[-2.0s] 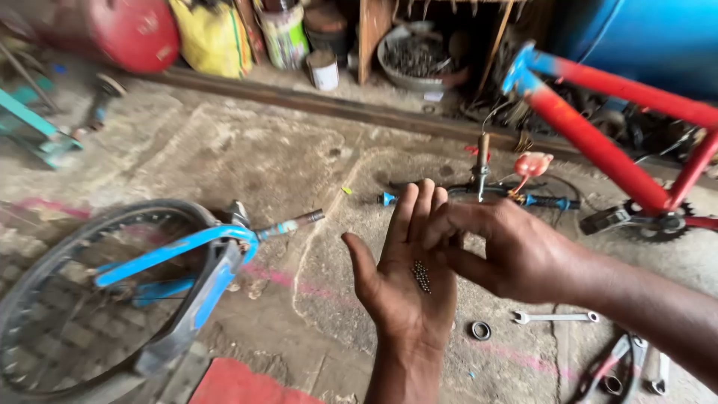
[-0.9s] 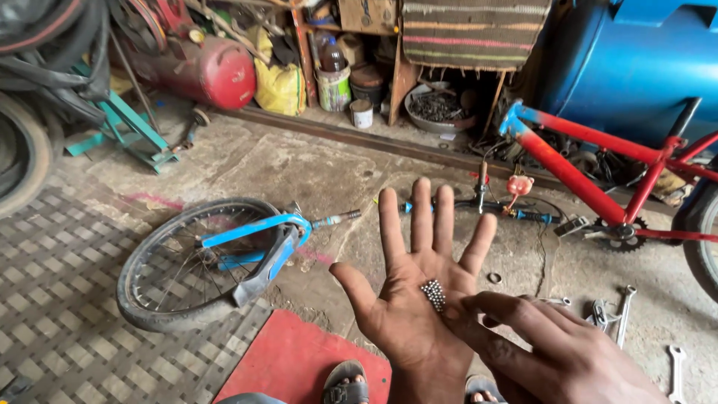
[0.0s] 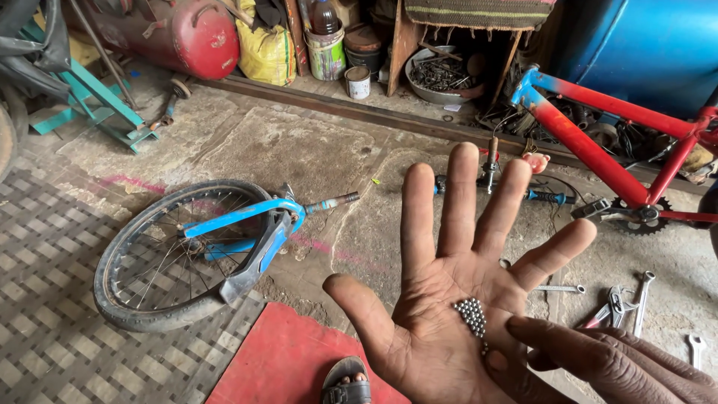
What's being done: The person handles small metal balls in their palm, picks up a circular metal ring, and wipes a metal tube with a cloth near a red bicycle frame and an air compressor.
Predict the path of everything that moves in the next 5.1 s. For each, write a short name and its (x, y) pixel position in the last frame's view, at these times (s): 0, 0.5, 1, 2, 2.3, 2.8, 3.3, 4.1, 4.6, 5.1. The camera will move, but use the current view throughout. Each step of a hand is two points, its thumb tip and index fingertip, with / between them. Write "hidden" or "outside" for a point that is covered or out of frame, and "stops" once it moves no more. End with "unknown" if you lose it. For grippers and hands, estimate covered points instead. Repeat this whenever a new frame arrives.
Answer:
small steel ball bearings: (472, 316) (470, 320) (476, 311) (475, 304) (471, 299) (478, 305) (474, 302) (474, 302) (475, 309) (477, 313)
left hand: (329, 288)/(423, 166) (329, 291)/(410, 168) (355, 271)/(446, 171) (349, 267)/(433, 173) (349, 263)/(424, 170) (355, 265)/(439, 173) (350, 267)/(429, 172) (354, 265)/(432, 174) (350, 265)/(431, 172) (352, 262)/(435, 169)
right hand: (526, 380)/(531, 331) (519, 366)/(513, 318) (555, 361)/(491, 304) (554, 340)/(496, 282) (563, 327)/(506, 304) (544, 329)/(490, 291) (557, 331)/(502, 282) (568, 329)/(505, 275) (557, 326)/(494, 284) (543, 326)/(487, 296)

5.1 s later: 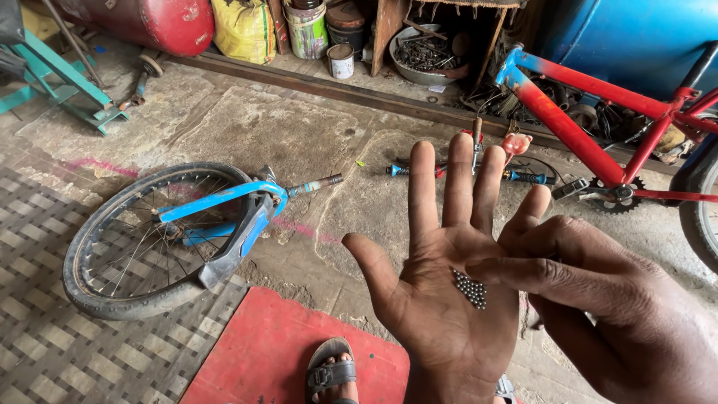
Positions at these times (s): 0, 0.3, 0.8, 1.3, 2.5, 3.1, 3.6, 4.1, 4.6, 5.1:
small steel ball bearings: (470, 290) (473, 293) (476, 295) (474, 297) (487, 280) outside hidden hidden hidden hidden
left hand: (340, 240)/(426, 142) (339, 241)/(420, 142) (343, 241)/(428, 143) (343, 244)/(429, 147) (397, 218)/(451, 153) outside unknown
right hand: (533, 302)/(478, 273) (543, 295)/(487, 270) (516, 311)/(498, 277) (500, 303)/(480, 277) (554, 217)/(552, 208) unknown

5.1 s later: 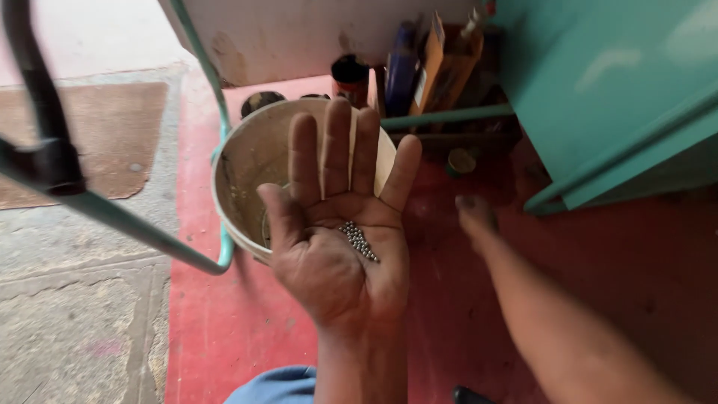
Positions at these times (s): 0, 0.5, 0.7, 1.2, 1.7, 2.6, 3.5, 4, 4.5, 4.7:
small steel ball bearings: (358, 240) (402, 216) (408, 213) (399, 200) (384, 204) (256, 284) hidden hidden hidden hidden
left hand: (259, 188)/(301, 120) (319, 156)/(371, 95) (327, 154)/(377, 93) (328, 151)/(385, 98) (306, 150)/(367, 95) (142, 241)/(201, 164) unknown
right hand: (458, 198)/(463, 202) (454, 175)/(461, 173) (448, 175)/(455, 173) (428, 181)/(433, 177) (443, 181)/(449, 174) (434, 208)/(437, 188) unknown

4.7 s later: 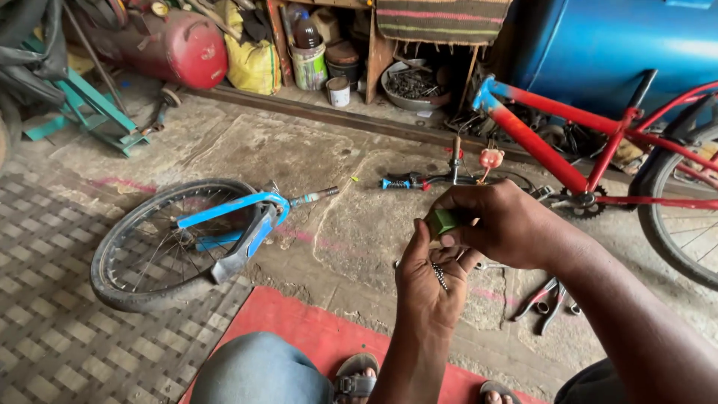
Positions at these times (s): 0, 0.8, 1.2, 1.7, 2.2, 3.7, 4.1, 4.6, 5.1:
small steel ball bearings: (440, 276) (436, 270) (432, 267) (419, 256) (421, 257) (417, 259) (412, 257) (415, 246) hidden
small yellowish-brown box: (433, 232) (437, 230) (432, 223) (408, 212) (405, 214) (399, 215) (395, 214) (392, 216) (387, 216)
small green box lid: (442, 221) (445, 218) (447, 199) (437, 234) (427, 233) (418, 251) (415, 251) (421, 238) (414, 239)
left hand: (412, 221)/(447, 215) (418, 224)/(446, 207) (410, 221)/(440, 206) (386, 210)/(410, 191) (384, 212)/(408, 189) (376, 215)/(398, 199) (370, 209)/(396, 198) (368, 214)/(392, 197) (364, 216)/(387, 201)
right hand: (448, 238)/(431, 214) (443, 235)/(438, 214) (442, 222)/(437, 192) (444, 241)/(438, 229) (430, 247)/(429, 227) (422, 246)/(425, 244) (421, 249)/(424, 241) (429, 237)/(432, 231) (421, 249)/(424, 235)

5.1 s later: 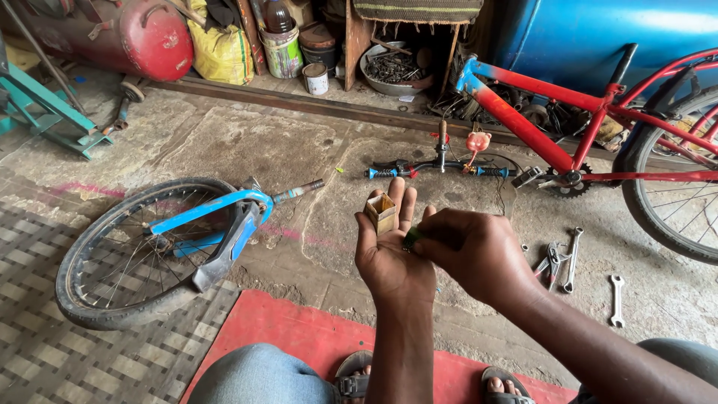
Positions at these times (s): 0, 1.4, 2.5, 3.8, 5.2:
small yellowish-brown box: (380, 213) (384, 221) (410, 226) hidden (618, 341)
small green box lid: (412, 238) (413, 243) (426, 206) (618, 313) hidden
left hand: (354, 215)/(378, 196) (361, 217)/(389, 209) (389, 210)/(425, 199) (707, 227)/(680, 205) (683, 210)/(648, 197)
right hand: (421, 249)/(423, 232) (422, 241)/(418, 234) (427, 225)/(420, 188) (601, 317)/(612, 313) (644, 318)/(653, 311)

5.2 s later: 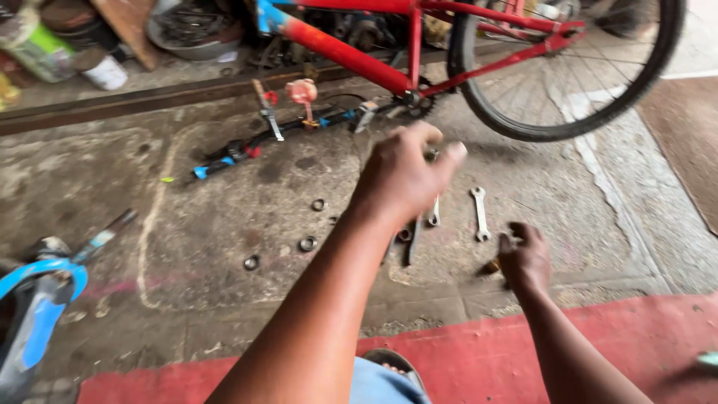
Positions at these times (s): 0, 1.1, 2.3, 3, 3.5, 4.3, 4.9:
metal headset ring: (251, 263) (257, 252) (306, 237) hidden hidden hidden hidden
thick metal bearing cup ring: (307, 244) (307, 244) (313, 246) (283, 264) stops
thin metal ring: (319, 204) (297, 187) hidden hidden hidden hidden hidden
metal locknut ring: (404, 236) (404, 236) (412, 227) (306, 258) stops
left hand: (460, 150)/(435, 138) (261, 260)/(254, 243) (314, 246)/(306, 231) (260, 242)/(248, 234) (204, 199)/(190, 176) (219, 128)/(205, 115) (572, 230)/(555, 194)
right hand: (503, 239)/(510, 228) (329, 206)/(325, 209) (400, 222)/(400, 217) (291, 244)/(289, 223) (220, 160)/(219, 133) (408, 59)/(417, 40) (562, 273)/(572, 259)

